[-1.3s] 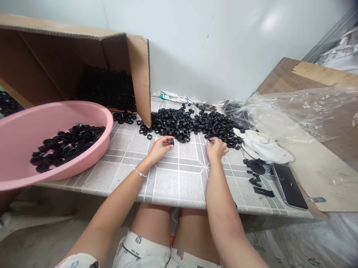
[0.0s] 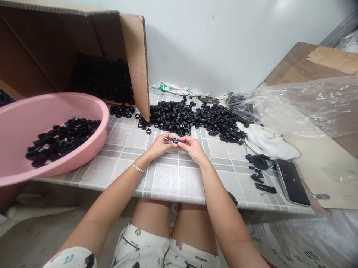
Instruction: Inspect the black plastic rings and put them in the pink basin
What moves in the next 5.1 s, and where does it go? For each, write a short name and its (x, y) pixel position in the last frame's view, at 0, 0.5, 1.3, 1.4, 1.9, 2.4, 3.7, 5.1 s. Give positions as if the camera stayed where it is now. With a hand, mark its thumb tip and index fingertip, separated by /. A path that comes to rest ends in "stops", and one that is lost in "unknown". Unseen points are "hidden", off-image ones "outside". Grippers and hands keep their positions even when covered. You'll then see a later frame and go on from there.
black plastic ring: (175, 141) (181, 144) (179, 140) (179, 139) (178, 142) (177, 142) (176, 137) (181, 142)
black plastic ring: (177, 141) (183, 144) (180, 140) (181, 141) (180, 142) (179, 142) (177, 138) (181, 142)
right hand: (178, 144)/(179, 142) (187, 136)/(187, 151) (184, 140)/(180, 137) (183, 141)/(182, 138) (181, 145)/(181, 141) (180, 145)/(180, 143) (188, 136)/(182, 139) (189, 137)/(181, 145)

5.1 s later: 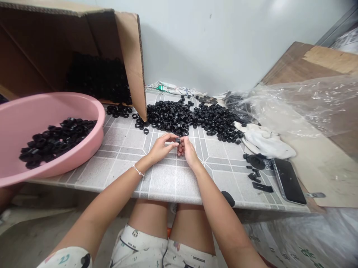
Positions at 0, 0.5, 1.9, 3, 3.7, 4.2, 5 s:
black plastic ring: (146, 131) (146, 131) (145, 131) (177, 142) (177, 142) (175, 142) (174, 145)
black plastic ring: hidden hidden hidden (197, 138) (179, 140) (177, 141) (175, 146)
left hand: (179, 144)/(180, 139) (178, 146)/(178, 142) (146, 133)/(147, 129) (176, 145)/(178, 140) (177, 141)/(176, 141) (176, 140)/(173, 141) (175, 142)/(171, 144)
right hand: (186, 136)/(179, 144) (179, 141)/(177, 147) (207, 141)/(207, 136) (193, 141)/(191, 137) (179, 142)/(180, 137) (177, 144)/(176, 140) (176, 147)/(176, 146)

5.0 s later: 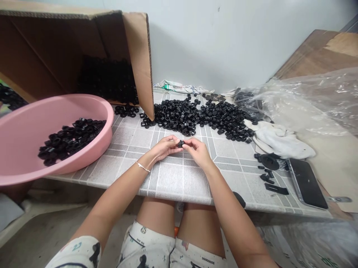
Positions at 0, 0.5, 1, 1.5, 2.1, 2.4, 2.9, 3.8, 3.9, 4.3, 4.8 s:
black plastic ring: (180, 144) (187, 142) (188, 143) (185, 142) (186, 145) (187, 143) (187, 143) (184, 144) (183, 144) (186, 147) (179, 145)
black plastic ring: (181, 144) (187, 142) (189, 143) (186, 142) (186, 145) (187, 143) (187, 143) (184, 144) (184, 144) (186, 147) (179, 145)
left hand: (181, 140)/(177, 143) (185, 140)/(181, 142) (187, 142)/(183, 143) (186, 143)/(185, 142) (187, 143)/(186, 145) (185, 137)/(187, 145) (190, 150)/(189, 143) (183, 135)/(184, 154) (184, 136)/(185, 152) (188, 143)/(186, 152) (184, 150)/(181, 145)
right hand: (183, 145)/(183, 144) (184, 144)/(182, 138) (186, 145)/(184, 142) (186, 143)/(185, 143) (187, 142)/(187, 150) (190, 140)/(190, 150) (191, 139)/(188, 148) (186, 144)/(184, 146) (186, 144)/(184, 146) (188, 142)/(188, 150) (192, 139)/(189, 143)

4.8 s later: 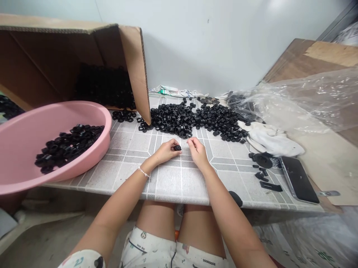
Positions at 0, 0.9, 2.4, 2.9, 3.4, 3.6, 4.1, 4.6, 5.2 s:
black plastic ring: hidden hidden hidden hidden hidden hidden (184, 144) (177, 138) (175, 142)
black plastic ring: hidden hidden hidden hidden hidden (221, 134) (207, 127) (179, 138) (177, 141)
left hand: (181, 153)/(178, 148) (181, 157)/(180, 157) (83, 122)/(92, 116) (154, 126)/(156, 127) (181, 137)/(184, 137) (181, 138)/(182, 139) (184, 143)/(183, 140) (177, 138)/(176, 138) (178, 141)/(177, 141)
right hand: (188, 142)/(186, 146) (178, 150)/(180, 155) unknown

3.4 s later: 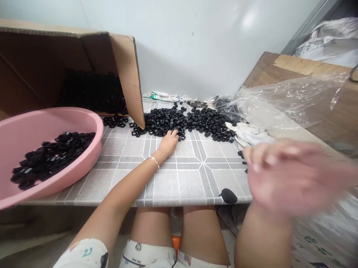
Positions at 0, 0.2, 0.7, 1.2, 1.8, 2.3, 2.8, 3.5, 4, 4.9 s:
black plastic ring: hidden hidden (180, 146) (172, 140) (171, 144) (172, 142) (174, 145) (174, 142) (172, 143) (174, 147)
black plastic ring: hidden (213, 134) (199, 128) (174, 140) (172, 144) (172, 142) (175, 145) (174, 142) (173, 143) (175, 147)
left hand: (175, 139)/(178, 140) (175, 140)/(177, 141) (179, 145)/(178, 142) (173, 141)/(171, 140) (173, 144)/(172, 144) (172, 141)/(171, 144) (174, 141)/(175, 147) (174, 142)/(175, 145) (177, 145)/(176, 145) (175, 142)/(174, 153)

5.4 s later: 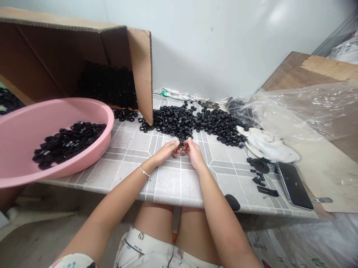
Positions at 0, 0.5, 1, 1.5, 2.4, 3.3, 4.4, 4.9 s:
left hand: (182, 141)/(180, 150) (182, 142)/(181, 149) (183, 144)/(180, 149) (183, 144)/(181, 151) (182, 144)/(182, 147) (179, 142)/(177, 142) (183, 141)/(179, 151) (183, 149)/(179, 148)
right hand: (189, 138)/(184, 146) (182, 143)/(182, 141) (181, 145)/(181, 142) (183, 146)/(183, 144) (187, 138)/(182, 142) (193, 136)/(184, 141) (182, 143)/(184, 151) (183, 141)/(183, 150)

